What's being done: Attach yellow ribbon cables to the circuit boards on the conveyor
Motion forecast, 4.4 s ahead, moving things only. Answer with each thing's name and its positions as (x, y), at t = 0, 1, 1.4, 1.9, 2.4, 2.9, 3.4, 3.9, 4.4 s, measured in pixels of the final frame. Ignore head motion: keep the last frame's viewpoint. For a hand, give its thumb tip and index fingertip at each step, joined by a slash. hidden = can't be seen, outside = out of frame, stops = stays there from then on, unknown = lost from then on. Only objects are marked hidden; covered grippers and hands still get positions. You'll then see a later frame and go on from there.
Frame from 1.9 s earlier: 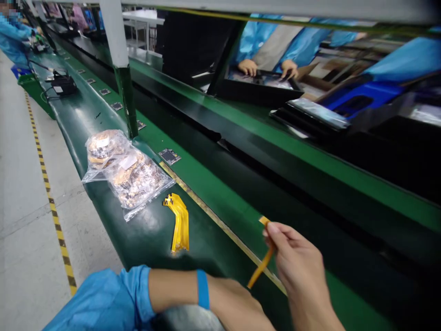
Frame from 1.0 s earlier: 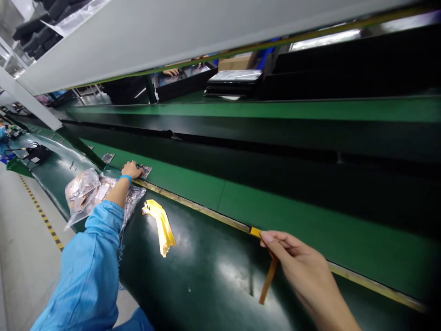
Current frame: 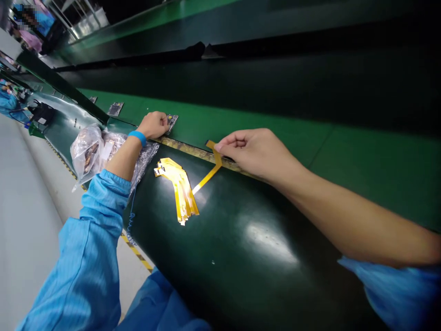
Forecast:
yellow ribbon cable: (216, 169) (209, 165) (207, 164) (210, 162) (212, 161) (211, 162) (216, 160) (280, 179) (280, 179)
left hand: (164, 127)/(164, 129) (175, 133)/(180, 133) (188, 148)/(200, 139) (192, 150)/(205, 139) (196, 151)/(209, 140) (205, 154)/(213, 140) (206, 154)/(214, 141) (202, 141)/(209, 125) (179, 119)/(175, 130)

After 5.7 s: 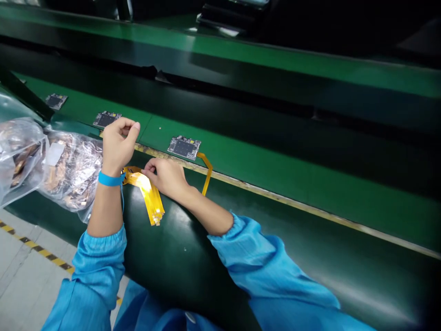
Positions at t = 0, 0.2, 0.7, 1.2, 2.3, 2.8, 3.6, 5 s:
yellow ribbon cable: hidden hidden (178, 179) (185, 180) (188, 182) (187, 181) (184, 179) (176, 159)
left hand: (142, 121)/(136, 132) (143, 122)/(138, 132) (162, 134)/(158, 140) (180, 157)/(175, 163) (178, 160)/(173, 165) (148, 144)/(150, 148) (144, 134)/(145, 137) (156, 141)/(159, 141)
right hand: (143, 171)/(145, 173) (144, 167)/(146, 172) (177, 164)/(173, 172) (186, 167)/(182, 172) (184, 164)/(182, 168) (186, 164)/(181, 166) (181, 164)/(178, 165) (177, 146)/(174, 146)

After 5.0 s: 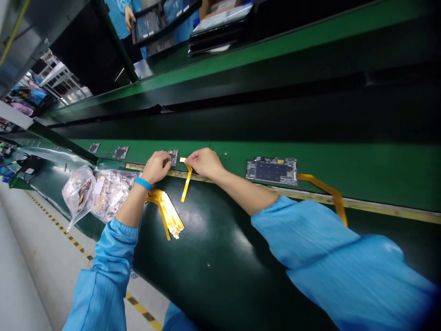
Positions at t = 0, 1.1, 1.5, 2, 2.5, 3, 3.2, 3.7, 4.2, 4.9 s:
yellow ribbon cable: (189, 174) (196, 172) (199, 173) (205, 173) (213, 176) (218, 175) (218, 174) (236, 176) (247, 178) (274, 183)
left hand: (168, 162)/(172, 162) (182, 172)/(184, 163) (185, 173)/(187, 163) (190, 175)/(191, 164) (194, 176)/(195, 165) (198, 177)/(200, 166) (199, 178)/(201, 166) (214, 185)/(217, 169) (227, 192)/(229, 172) (187, 167)/(189, 163)
right hand: (187, 162)/(185, 163) (196, 161)/(195, 163) (199, 164)/(198, 165) (204, 164)/(203, 166) (207, 163)/(208, 166) (212, 162)/(211, 165) (213, 162)/(212, 165) (223, 163)/(222, 166) (230, 163)/(229, 167) (249, 159)/(246, 162)

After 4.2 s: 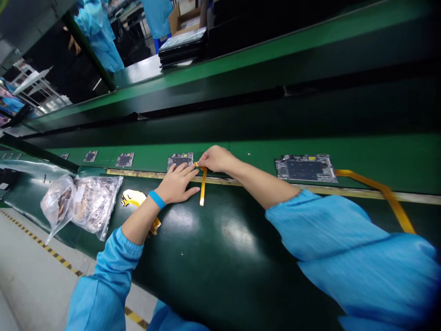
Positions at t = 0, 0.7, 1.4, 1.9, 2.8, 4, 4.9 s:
yellow ribbon cable: (205, 175) (223, 177) (226, 181) stops
yellow ribbon cable: hidden hidden hidden hidden (173, 182) (180, 176) (186, 177)
left hand: (198, 189)/(199, 171) (163, 170)/(165, 166) (128, 184)/(130, 184) (127, 178)/(129, 178) (150, 168)/(153, 170) (163, 170)/(166, 165) (170, 177)/(171, 166)
right hand: (199, 163)/(199, 167) (212, 159)/(211, 161) (148, 198)/(148, 199) (135, 196)/(137, 198) (164, 169)/(165, 171) (176, 162)/(174, 164) (180, 163)/(179, 164)

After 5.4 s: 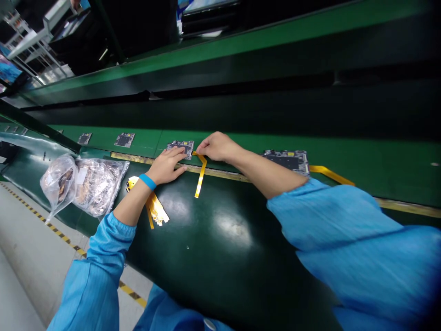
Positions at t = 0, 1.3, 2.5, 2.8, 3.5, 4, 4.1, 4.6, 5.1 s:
yellow ribbon cable: (203, 167) (219, 169) (223, 168) (226, 169) (272, 180) (277, 183) stops
left hand: (184, 168)/(187, 155) (193, 170)/(198, 159) (205, 178)/(210, 165) (212, 180)/(214, 166) (236, 178)/(242, 161) (139, 146)/(140, 148) (134, 146)/(134, 149) (127, 143)/(127, 151) (131, 146)/(132, 151)
right hand: (198, 152)/(196, 153) (212, 153)/(208, 156) (216, 154)/(214, 157) (220, 154)/(219, 157) (247, 152)/(246, 151) (196, 171)/(192, 173) (179, 176)/(176, 179) (141, 192)/(143, 191) (144, 183)/(145, 186)

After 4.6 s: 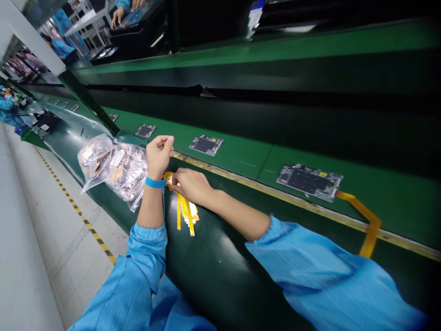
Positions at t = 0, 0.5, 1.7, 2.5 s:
yellow ribbon cable: hidden (188, 195) (250, 172) (263, 177)
left hand: (175, 133)/(172, 141) (178, 137)/(177, 142) (229, 152)/(233, 156) (241, 164)/(248, 164)
right hand: (173, 186)/(175, 186) (180, 179)/(180, 182) (249, 154)/(247, 155) (260, 157)/(257, 158)

